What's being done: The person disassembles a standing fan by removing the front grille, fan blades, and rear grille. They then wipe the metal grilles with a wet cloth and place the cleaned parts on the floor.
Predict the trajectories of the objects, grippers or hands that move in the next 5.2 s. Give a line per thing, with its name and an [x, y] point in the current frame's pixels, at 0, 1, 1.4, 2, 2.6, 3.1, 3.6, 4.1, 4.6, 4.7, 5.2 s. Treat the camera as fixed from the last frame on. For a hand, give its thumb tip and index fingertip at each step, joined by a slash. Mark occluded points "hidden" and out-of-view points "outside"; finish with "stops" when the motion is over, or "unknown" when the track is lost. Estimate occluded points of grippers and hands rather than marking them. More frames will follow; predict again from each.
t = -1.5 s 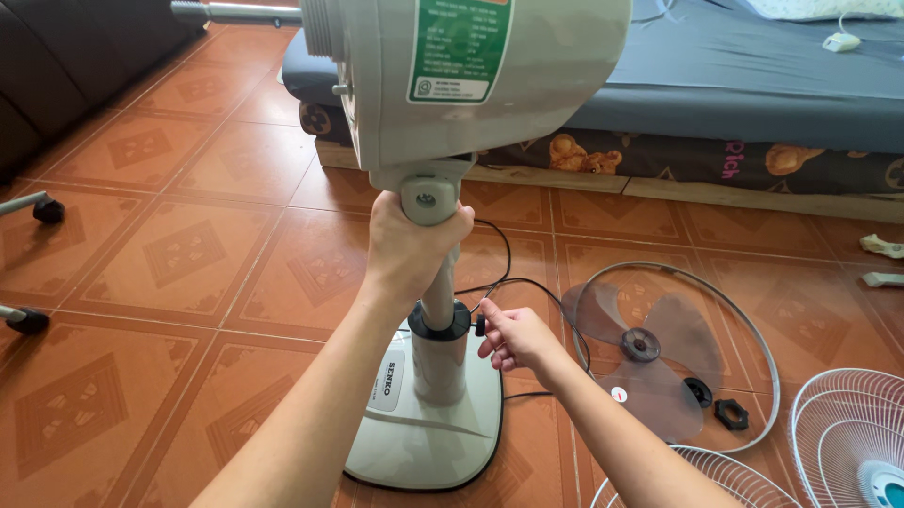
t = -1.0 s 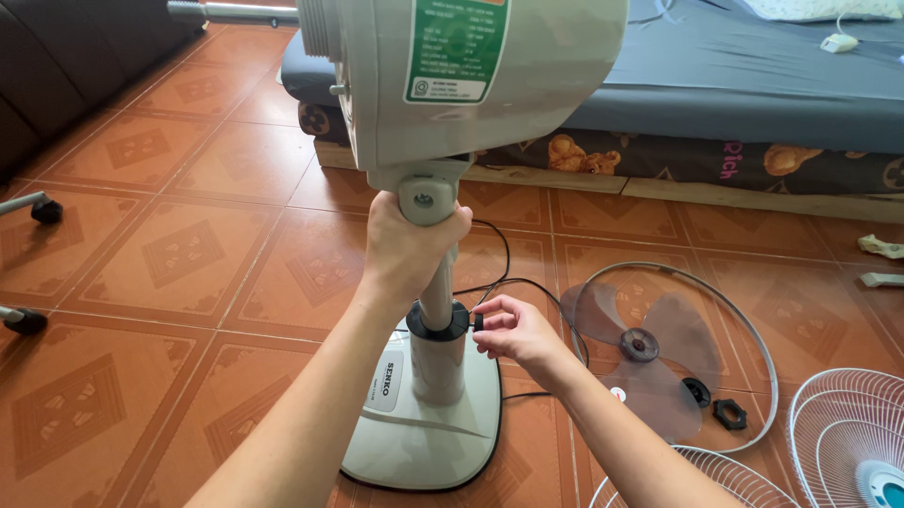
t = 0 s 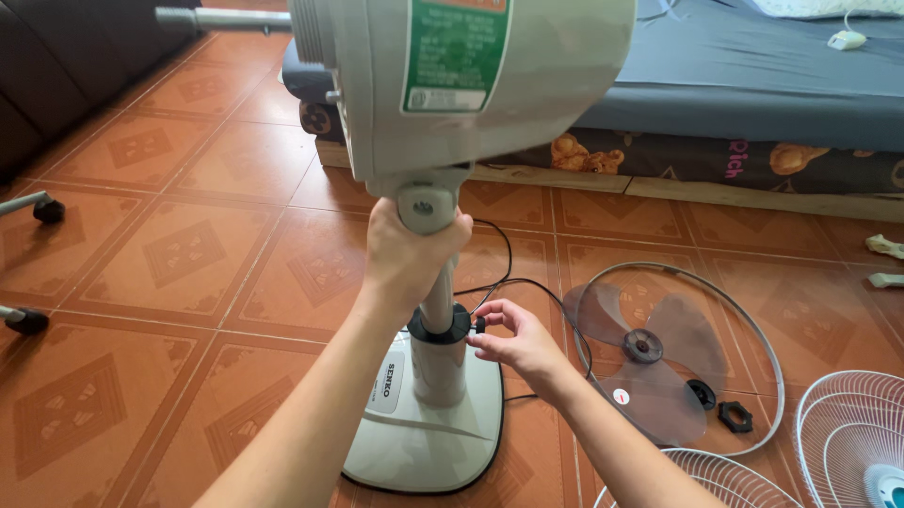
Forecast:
grey standing fan body with motor and base: [429, 219] [424, 270] [431, 272] [433, 287] [434, 287] [433, 293] [429, 298] stops
left hand: [463, 219]/[452, 219] [453, 268]/[443, 261] [457, 274]/[452, 266] [462, 289]/[454, 280] [464, 298]/[451, 290] [463, 304]/[448, 295] [459, 308]/[444, 298] stops
right hand: [477, 337]/[477, 317] [462, 341]/[464, 323] [469, 329]/[470, 311] [471, 327]/[473, 309] [475, 322]/[473, 309] [489, 301]/[472, 331] [487, 347]/[480, 315] [481, 327]/[476, 328] [485, 342]/[481, 318] [480, 346]/[475, 318] [476, 331]/[469, 331]

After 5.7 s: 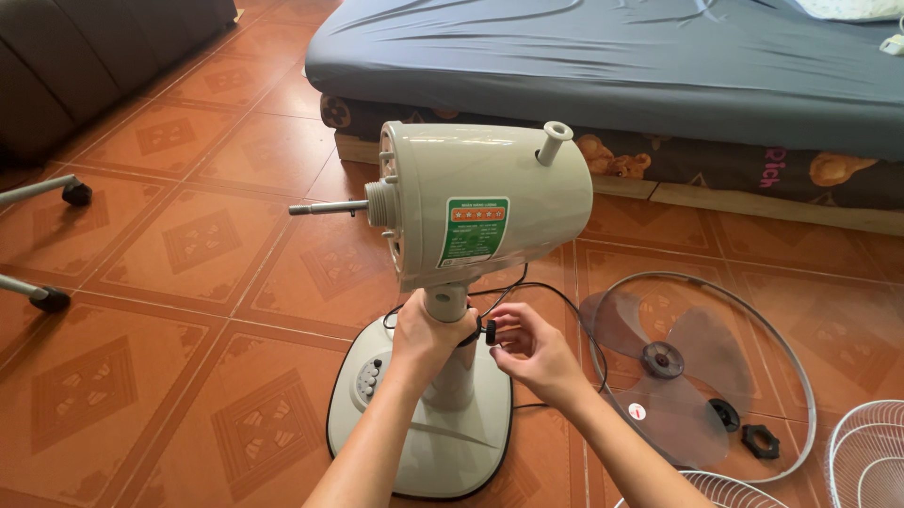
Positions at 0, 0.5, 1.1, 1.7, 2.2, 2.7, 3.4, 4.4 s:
right hand: [493, 354]/[493, 320] [495, 337]/[491, 332] [496, 350]/[496, 319] [498, 328]/[497, 343] [493, 350]/[490, 328] [499, 318]/[502, 354] [494, 335]/[494, 343] [493, 322]/[495, 330]

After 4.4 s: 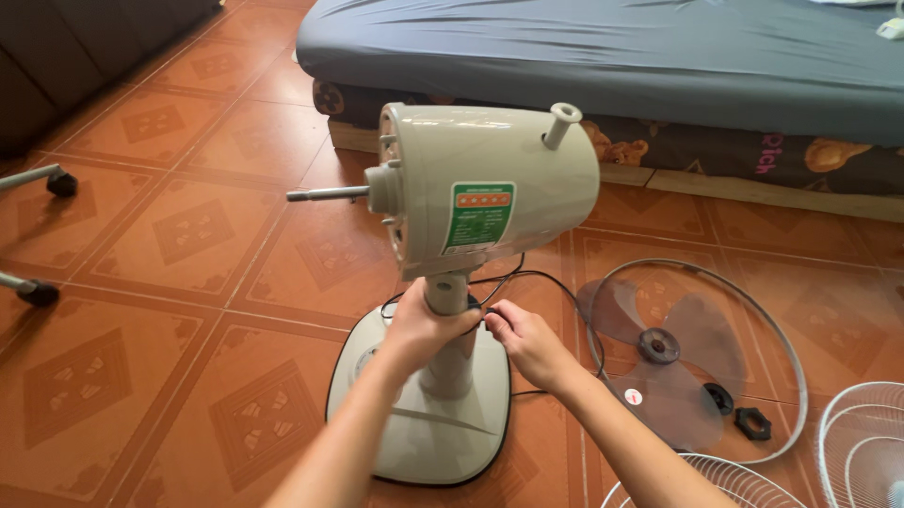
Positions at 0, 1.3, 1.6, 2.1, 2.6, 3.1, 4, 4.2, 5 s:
grey standing fan body with motor and base: [446, 291] [362, 203] [346, 202] [329, 217] [587, 308] stops
black height adjustment knob: [490, 320] [400, 202] [382, 197] [509, 140] [671, 68] stops
white rear grille with open hub: [720, 487] [720, 487] [720, 487] [720, 487] [720, 487] outside [622, 407] [651, 402] outside
white front grille with teal cap: [876, 466] [876, 466] [876, 466] [876, 466] [876, 466] [876, 466] outside outside outside
left hand: [475, 316]/[460, 288] [394, 195]/[363, 187] [376, 189]/[332, 176] [352, 201]/[291, 195] [651, 506]/[649, 486] outside/[638, 487] [482, 397]/[478, 378] [505, 399]/[499, 382] [788, 506]/[781, 473]
right hand: [488, 317]/[489, 326] [564, 382]/[558, 396] [559, 381]/[556, 393] [562, 393]/[562, 401] outside outside outside outside outside

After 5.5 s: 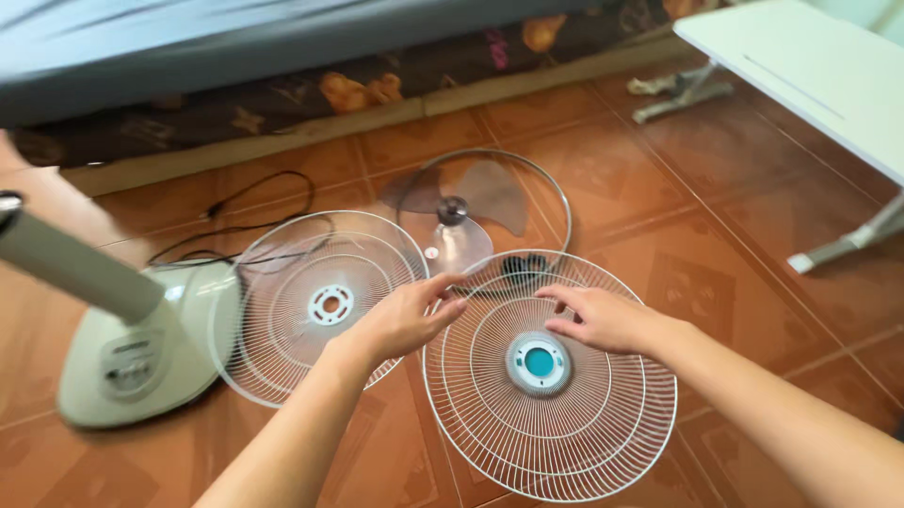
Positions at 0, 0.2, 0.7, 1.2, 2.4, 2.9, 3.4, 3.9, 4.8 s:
left hand: [462, 307]/[462, 281] [504, 261]/[502, 236] [567, 132]/[522, 124] unknown
right hand: [547, 330]/[535, 299] [587, 277]/[571, 247] [650, 260]/[617, 210] [702, 131]/[574, 156] unknown

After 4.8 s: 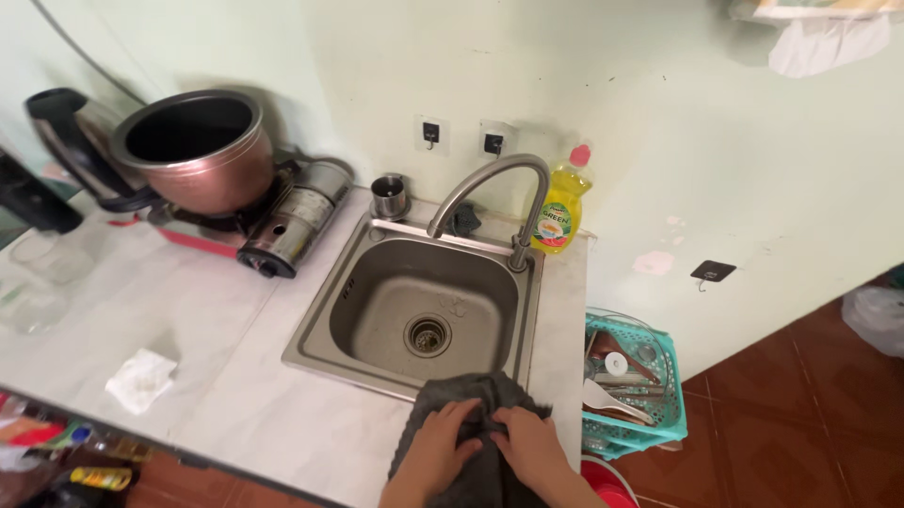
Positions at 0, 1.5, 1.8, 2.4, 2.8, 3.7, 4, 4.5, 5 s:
dark grey cloth: [473, 430] [447, 281] [441, 291] [430, 296] stops
steel faucet handle: [517, 248] [516, 247] [509, 241] [509, 241] [509, 241] [515, 235] [518, 236] [516, 230] [498, 226]
left hand: [480, 449]/[479, 403] [446, 273]/[445, 272] [433, 272]/[439, 266] [424, 295]/[433, 277] [418, 260]/[433, 254] [425, 259]/[437, 266] [407, 254]/[439, 273] [415, 260]/[441, 271] [407, 266]/[434, 276]
right hand: [494, 436]/[496, 418] [497, 252]/[504, 238] [448, 262]/[441, 255] [441, 276]/[435, 257] [451, 278]/[446, 272] [508, 245]/[511, 244] [502, 226]/[512, 225] [501, 243]/[517, 234] [458, 260]/[462, 253]

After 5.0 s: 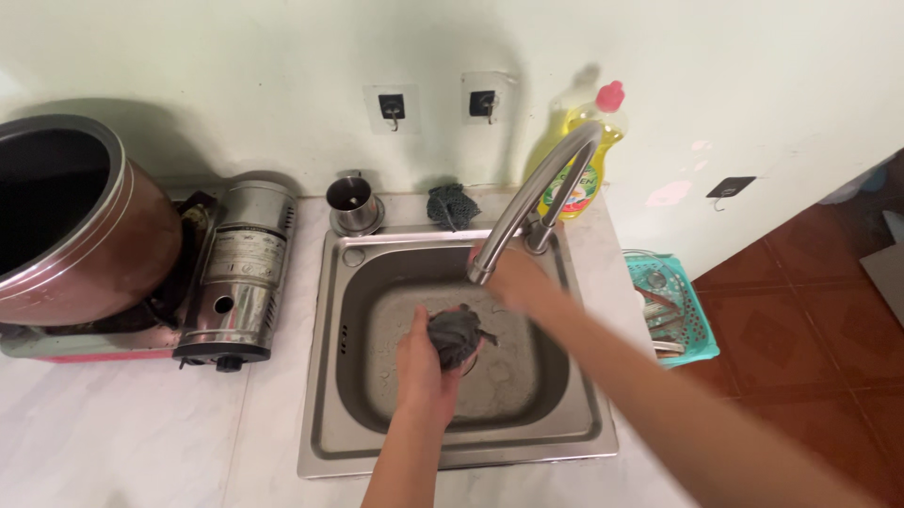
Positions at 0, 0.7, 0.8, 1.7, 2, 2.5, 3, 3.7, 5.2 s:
dark grey cloth: [455, 336] [478, 366] [485, 376] [484, 390] [484, 388] [491, 392] [493, 396] [500, 391] outside
left hand: [416, 310]/[456, 311] [441, 324]/[475, 322] [467, 335]/[502, 340] [488, 412]/[495, 395] [492, 407]/[483, 397] [481, 398]/[478, 393] [473, 403]/[471, 403] [480, 402]/[485, 393] unknown
right hand: [472, 271]/[469, 256] [474, 334]/[472, 329] [491, 330]/[484, 317] [499, 393]/[480, 328] [498, 386]/[496, 369] [502, 396]/[505, 395] [497, 399]/[499, 398] [497, 401]/[492, 342] unknown

